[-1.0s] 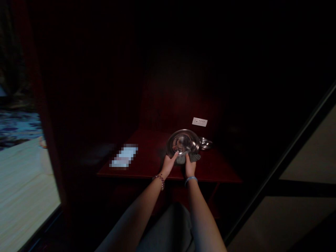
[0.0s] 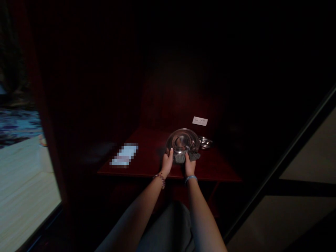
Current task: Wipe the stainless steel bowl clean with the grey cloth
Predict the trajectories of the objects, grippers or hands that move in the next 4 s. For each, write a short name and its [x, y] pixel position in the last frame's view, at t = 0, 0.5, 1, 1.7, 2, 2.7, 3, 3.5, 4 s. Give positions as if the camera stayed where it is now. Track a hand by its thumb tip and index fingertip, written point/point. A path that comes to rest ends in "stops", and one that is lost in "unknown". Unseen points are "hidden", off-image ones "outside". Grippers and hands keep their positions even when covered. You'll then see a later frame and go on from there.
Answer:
left hand: [173, 149]/[175, 150] [176, 152]/[178, 153] [173, 149]/[176, 149] [171, 148]/[174, 149] [179, 151]/[179, 150] [174, 149]/[176, 149] [178, 151]/[180, 157] [175, 150]/[177, 149] [173, 149]/[177, 153]

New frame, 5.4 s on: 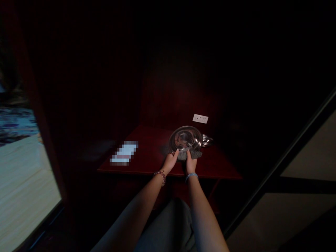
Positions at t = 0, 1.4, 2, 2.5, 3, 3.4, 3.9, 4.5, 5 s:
left hand: [180, 150]/[181, 150] [180, 150]/[180, 149] [171, 145]/[174, 148] [176, 149]/[178, 150] [178, 149]/[179, 150] [173, 147]/[176, 150] [180, 151]/[181, 154] [177, 151]/[179, 155] [176, 151]/[179, 156]

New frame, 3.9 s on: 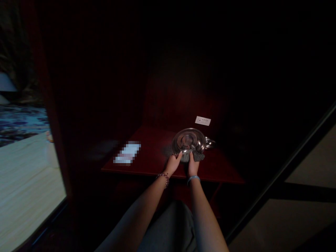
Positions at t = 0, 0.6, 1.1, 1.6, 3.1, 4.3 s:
wide stainless steel bowl: [189, 141] [185, 140] [185, 140] [185, 140] [185, 140] [176, 139]
left hand: [182, 153]/[183, 156] [179, 153]/[181, 157] [178, 153]/[181, 158] [178, 153]/[181, 158] [176, 150]/[180, 154] [169, 147]/[171, 147]

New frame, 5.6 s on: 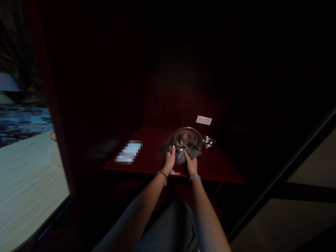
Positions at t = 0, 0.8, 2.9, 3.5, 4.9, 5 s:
left hand: [174, 147]/[177, 147] [173, 147]/[177, 147] [176, 147]/[180, 150] [179, 148]/[180, 150] [181, 151]/[181, 150] [182, 151]/[181, 150]

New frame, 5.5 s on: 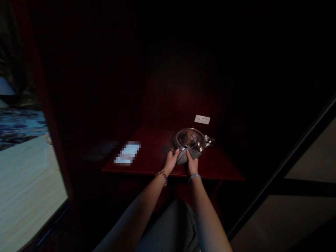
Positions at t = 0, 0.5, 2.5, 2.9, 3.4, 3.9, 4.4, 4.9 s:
left hand: [180, 149]/[180, 149] [175, 147]/[178, 146] [175, 147]/[177, 146] [183, 153]/[183, 151] [176, 148]/[179, 150] [183, 152]/[183, 150] [174, 146]/[176, 144] [184, 153]/[183, 150]

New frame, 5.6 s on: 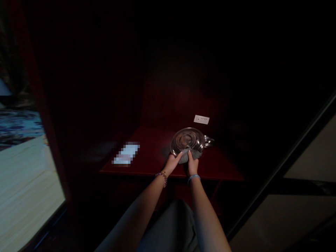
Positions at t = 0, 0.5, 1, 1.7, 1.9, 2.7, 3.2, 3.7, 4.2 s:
left hand: [183, 153]/[183, 149] [169, 146]/[171, 145] [178, 149]/[179, 151] [179, 152]/[180, 150] [178, 152]/[179, 150] [178, 152]/[179, 152] [178, 152]/[179, 152] [178, 152]/[179, 151] [175, 149]/[177, 148]

